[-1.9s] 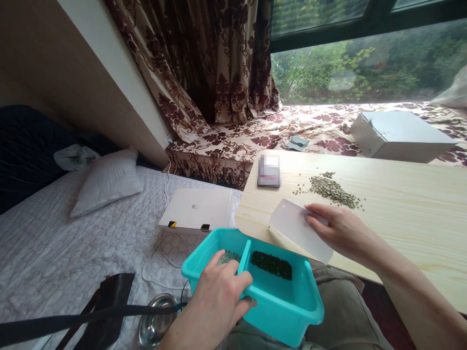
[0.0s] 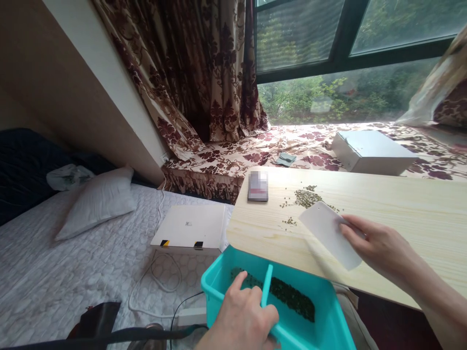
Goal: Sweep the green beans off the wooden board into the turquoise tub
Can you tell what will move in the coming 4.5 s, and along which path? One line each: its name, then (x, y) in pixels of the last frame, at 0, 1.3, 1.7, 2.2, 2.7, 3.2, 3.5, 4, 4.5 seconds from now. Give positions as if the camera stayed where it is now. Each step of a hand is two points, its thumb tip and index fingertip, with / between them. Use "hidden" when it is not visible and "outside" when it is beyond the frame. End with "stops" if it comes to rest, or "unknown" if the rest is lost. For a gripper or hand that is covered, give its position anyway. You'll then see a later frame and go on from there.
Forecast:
turquoise two-compartment plastic tub: (274, 301) (290, 309) (287, 307) (288, 308) (290, 309) (273, 307) (263, 300) (262, 300) (254, 295)
translucent white plastic scraper: (330, 234) (297, 216) (287, 224) (290, 234) (311, 235) (307, 232) (310, 233) (306, 236) (304, 242)
small batch of green beans: (290, 222) (290, 222) (285, 226) (287, 232) (285, 233) (284, 234) (283, 236) (281, 238) (280, 242)
left hand: (274, 347)/(263, 323) outside/(278, 327) outside/(277, 325) outside/(278, 325) outside/(282, 327) (271, 347)/(262, 324) (260, 336)/(253, 316) (258, 333)/(252, 315) (249, 326)/(245, 310)
right hand: (340, 224)/(336, 229) (307, 208)/(297, 206) (297, 219)/(288, 221) (305, 230)/(294, 233) (324, 230)/(316, 229) (320, 228)/(310, 226) (320, 228)/(311, 226) (319, 233)/(310, 230) (315, 235)/(306, 234)

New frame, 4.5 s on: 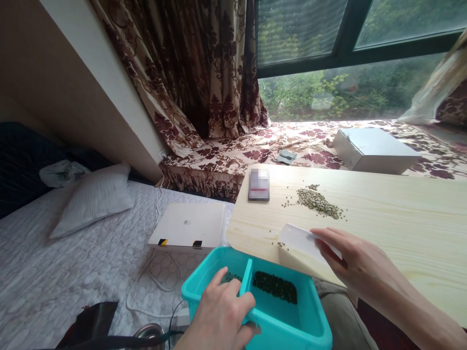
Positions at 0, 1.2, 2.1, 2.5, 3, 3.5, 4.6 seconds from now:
turquoise two-compartment plastic tub: (254, 297) (236, 295) (252, 296) (260, 301) stops
translucent white plastic scraper: (306, 243) (279, 236) (312, 241) (314, 241) (312, 245) (321, 259) (322, 241)
left hand: (249, 328)/(245, 312) (232, 315)/(231, 307) (247, 325)/(243, 312) (256, 334)/(251, 316) stops
right hand: (318, 237)/(308, 235) (290, 229)/(284, 231) (322, 242)/(310, 238) (326, 236)/(315, 231) (327, 237)/(315, 233) (335, 250)/(321, 248) (331, 229)/(323, 230)

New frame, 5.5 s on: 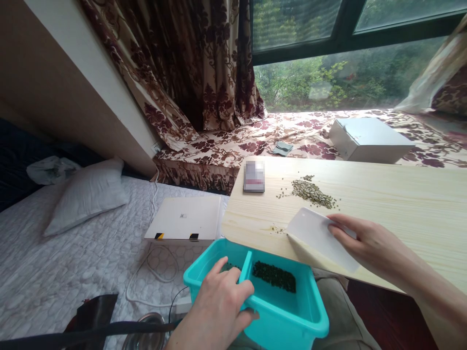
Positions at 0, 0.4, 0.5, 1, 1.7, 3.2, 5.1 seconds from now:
turquoise two-compartment plastic tub: (255, 287) (254, 287) (255, 286) (255, 287) (254, 285) (253, 285) (295, 302)
translucent white plastic scraper: (322, 239) (316, 236) (314, 234) (312, 241) (308, 235) stops
left hand: (250, 314)/(246, 302) (249, 315)/(246, 301) (249, 315)/(246, 301) (252, 315)/(246, 303) (249, 315)/(244, 302) (249, 310)/(243, 300) (296, 348)/(284, 321)
right hand: (330, 224)/(321, 224) (325, 222)/(316, 222) (323, 222)/(314, 223) (320, 227)/(311, 227) (315, 222)/(308, 222) (312, 225)/(304, 225) (318, 223)/(313, 225)

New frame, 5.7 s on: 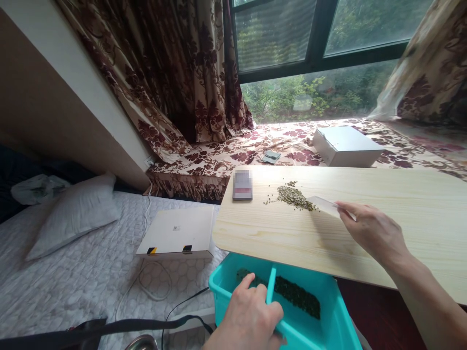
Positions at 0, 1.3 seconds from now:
translucent white plastic scraper: (327, 207) (307, 223)
left hand: (278, 343)/(267, 320) (286, 349)/(272, 323)
right hand: (341, 208)/(333, 204) (320, 225)/(308, 220)

